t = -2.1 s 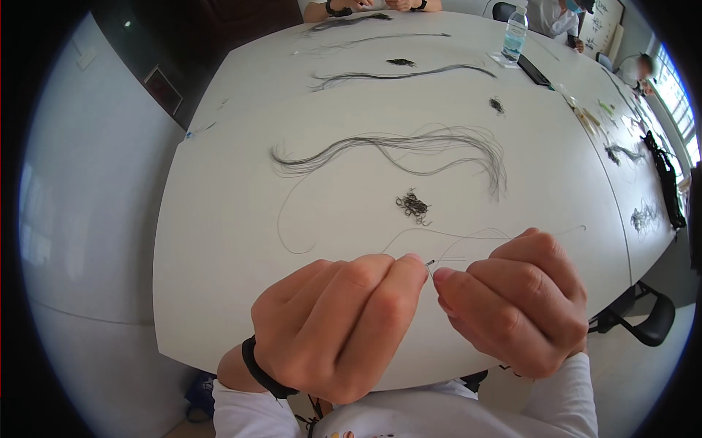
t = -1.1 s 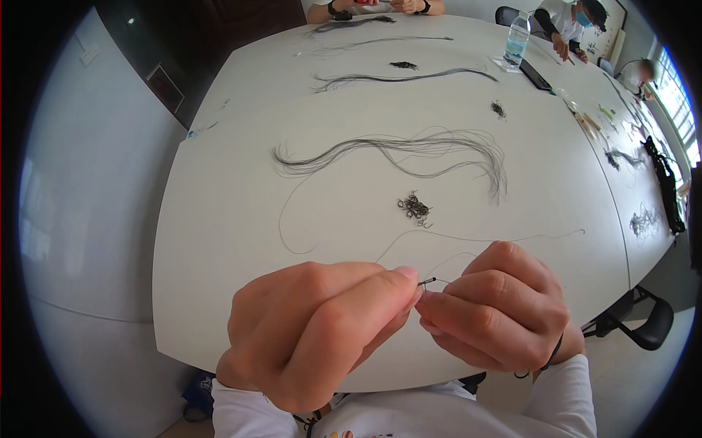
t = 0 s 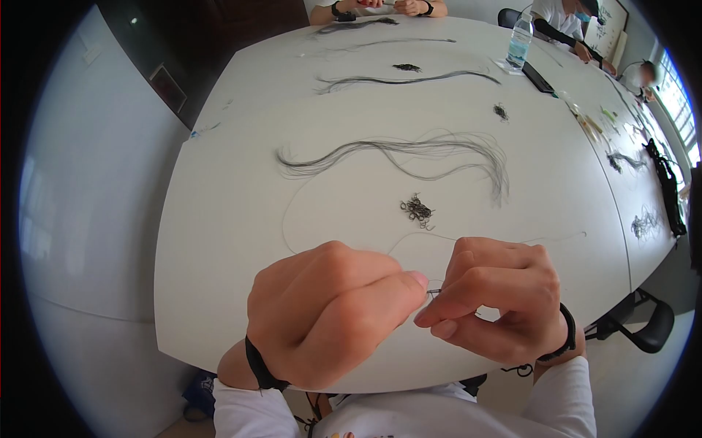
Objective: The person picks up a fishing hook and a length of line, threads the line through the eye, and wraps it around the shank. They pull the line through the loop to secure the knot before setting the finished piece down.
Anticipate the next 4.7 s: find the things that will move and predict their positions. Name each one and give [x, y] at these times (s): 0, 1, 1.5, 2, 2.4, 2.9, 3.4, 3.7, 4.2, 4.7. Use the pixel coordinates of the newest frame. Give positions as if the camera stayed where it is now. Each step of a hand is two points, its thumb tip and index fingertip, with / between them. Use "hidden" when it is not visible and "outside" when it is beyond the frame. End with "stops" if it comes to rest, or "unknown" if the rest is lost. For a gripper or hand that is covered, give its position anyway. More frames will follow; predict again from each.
small dark fishing hook: [432, 292] [421, 295] [432, 334] [431, 331] [430, 329] [430, 331] [429, 332] [429, 332] [438, 318] [440, 311]
thin fishing line: [439, 287] [444, 309] [443, 332] [442, 330] [441, 328] [440, 329] [439, 330] [440, 331] [472, 318] [462, 315]
left hand: [414, 281]/[410, 284] [408, 283]/[394, 268] [414, 324]/[417, 320] [414, 324]/[415, 317] [414, 322]/[415, 315] [413, 321]/[416, 316] [413, 323]/[414, 316] [412, 325]/[415, 317] [424, 312]/[422, 310] [434, 289]/[421, 297]
right hand: [438, 311]/[438, 317] [424, 305]/[416, 297] [445, 327]/[462, 327] stops

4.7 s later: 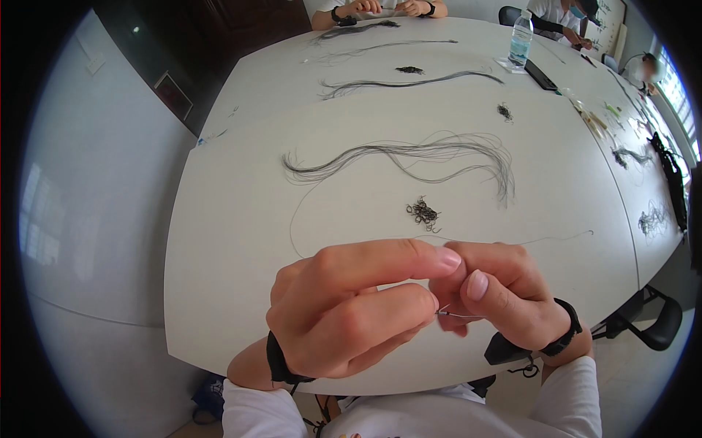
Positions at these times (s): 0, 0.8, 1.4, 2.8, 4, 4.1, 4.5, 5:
small dark fishing hook: [441, 312] [411, 288] [435, 310] [430, 293] [407, 232] [418, 240] [438, 250] [436, 250]
thin fishing line: [463, 316] [424, 288] [453, 306] [457, 297] [455, 247] [444, 249] stops
left hand: [436, 291]/[422, 299] [405, 282]/[392, 286] [423, 296]/[421, 295] [415, 287]/[411, 282] [392, 231]/[380, 230] [403, 238]/[391, 236] [427, 254]/[425, 215] [426, 251]/[435, 228]
right hand: [460, 277]/[434, 289] [408, 309]/[423, 305] [435, 304]/[473, 292] [432, 306]/[441, 253] [443, 267]/[454, 213] [450, 263]/[465, 225] [452, 264]/[468, 251] [459, 269]/[467, 246]

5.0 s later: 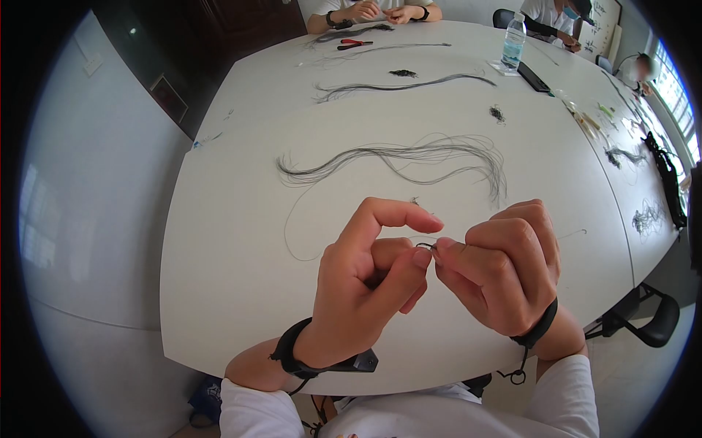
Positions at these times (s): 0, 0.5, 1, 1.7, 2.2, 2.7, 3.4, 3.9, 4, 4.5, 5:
small dark fishing hook: [427, 246] [398, 223] [397, 229] [428, 250] [432, 256] [397, 225] [356, 179] [415, 239] [416, 241] [376, 211] [296, 164]
thin fishing line: [438, 247] [425, 224] [427, 230] [442, 253] [440, 256] [445, 228] [425, 183] [434, 243] [439, 246] [450, 213] [454, 167]
left hand: [417, 248]/[424, 225] [387, 225]/[384, 224] [383, 228]/[380, 223] [414, 247]/[408, 245] [418, 252]/[409, 249] [379, 221]/[376, 224] [343, 173]/[340, 183] [399, 233]/[395, 233] [399, 234]/[394, 235] [361, 203]/[359, 209] [281, 164]/[287, 172]
right hand: [449, 265]/[456, 241] [389, 302]/[383, 251] [396, 276]/[402, 258] [423, 256]/[459, 238] [422, 261]/[461, 256] [511, 220]/[519, 217] [514, 167]/[510, 144] [441, 255]/[449, 250] [457, 248]/[460, 256] [566, 153]/[547, 205] [630, 118]/[622, 157]

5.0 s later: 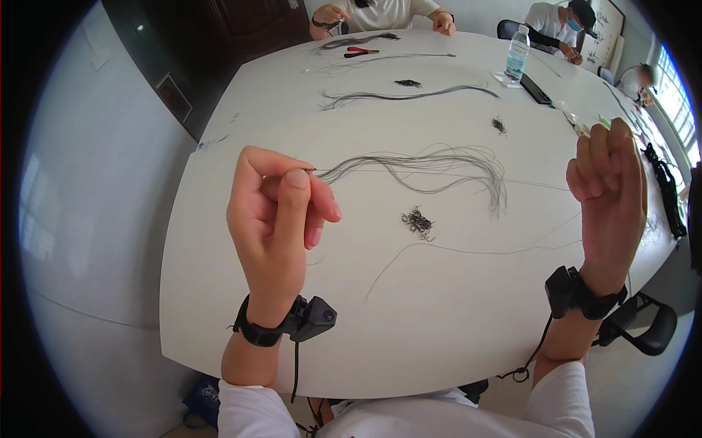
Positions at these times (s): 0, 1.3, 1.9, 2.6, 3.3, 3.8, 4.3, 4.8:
small dark fishing hook: [310, 170] [435, 295] [442, 295] [438, 296] [440, 296] [442, 298] [441, 296] [438, 289]
thin fishing line: [461, 177] [472, 229] [473, 229] [470, 229] [465, 228] stops
left hand: [296, 169]/[301, 177] [425, 289]/[419, 280] [427, 289]/[424, 282] [411, 279]/[419, 279] [417, 281]/[420, 281] [405, 279]/[420, 285] [406, 279]/[420, 284] [405, 275]/[417, 280]
right hand: [627, 133]/[618, 169] [441, 286]/[449, 283] [448, 287]/[458, 279] [449, 287]/[455, 281] [447, 297]/[459, 284] [446, 293]/[455, 288] [450, 295]/[463, 289] [443, 290]/[459, 284]

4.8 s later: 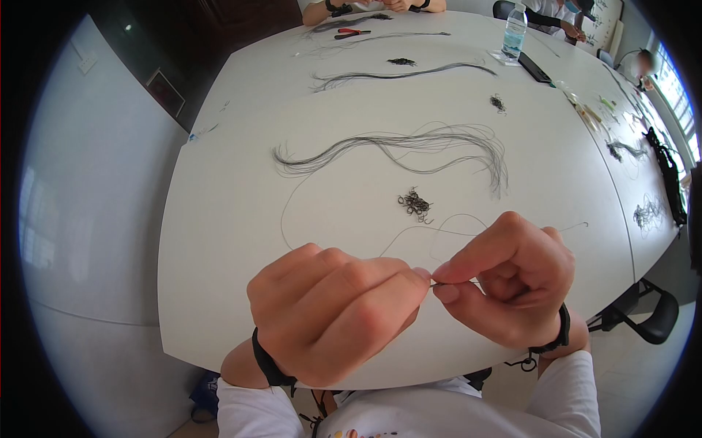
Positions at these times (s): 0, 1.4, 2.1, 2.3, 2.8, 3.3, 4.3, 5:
small dark fishing hook: [433, 284] [396, 251] [397, 253] [393, 261] [456, 290] [461, 293] [578, 215] [590, 225]
thin fishing line: [462, 214] [455, 237] [524, 230] [514, 248] [495, 306] [498, 274] [496, 258] [491, 263]
left hand: [397, 268]/[408, 276] [374, 242]/[375, 242] [367, 247]/[364, 250] [365, 251]/[362, 256] [410, 260]/[407, 263] [425, 285]/[451, 239] [362, 274]/[372, 275] [361, 289]/[358, 286]
right hand: [439, 284]/[457, 278] [494, 215]/[500, 224] [607, 196]/[610, 207] [595, 224]/[596, 235] [484, 275]/[484, 261] [452, 266]/[455, 260] [579, 211]/[579, 214] [594, 223]/[597, 226]

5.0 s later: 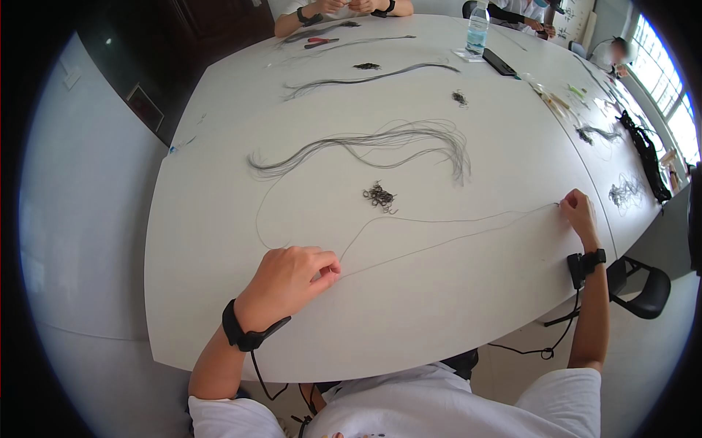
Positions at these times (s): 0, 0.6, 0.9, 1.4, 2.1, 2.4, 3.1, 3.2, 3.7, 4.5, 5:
small dark fishing hook: [559, 204] [573, 196] [576, 193] [573, 201] stops
thin fishing line: [452, 241] [479, 231] [486, 230] [467, 228] [471, 227] [470, 227] [471, 229] [463, 230] stops
thin fishing line with tied hook: [450, 221] [468, 218] [473, 217] [467, 218] [470, 219] [469, 219] [471, 218] [452, 230] stops
thin fishing line: hidden hidden hidden hidden hidden hidden hidden hidden [421, 126] [404, 119] [360, 83]
left hand: [332, 275]/[329, 273] [328, 280]/[326, 272] [352, 303]/[371, 275] [349, 302]/[367, 279] [357, 305]/[379, 265] [357, 304]/[378, 265] [356, 301]/[377, 265] [355, 299]/[375, 268] [356, 242]/[369, 229] [330, 163]/[341, 159] [327, 143]/[335, 112]
right hand: [563, 202]/[567, 205] [576, 195]/[580, 197] [577, 188]/[579, 190] [520, 211]/[522, 208] [578, 227]/[577, 207] [581, 229]/[578, 205] [583, 221]/[582, 200] [574, 208]/[571, 188] [457, 156]/[459, 152] [411, 118]/[414, 117] [374, 85]/[380, 86]

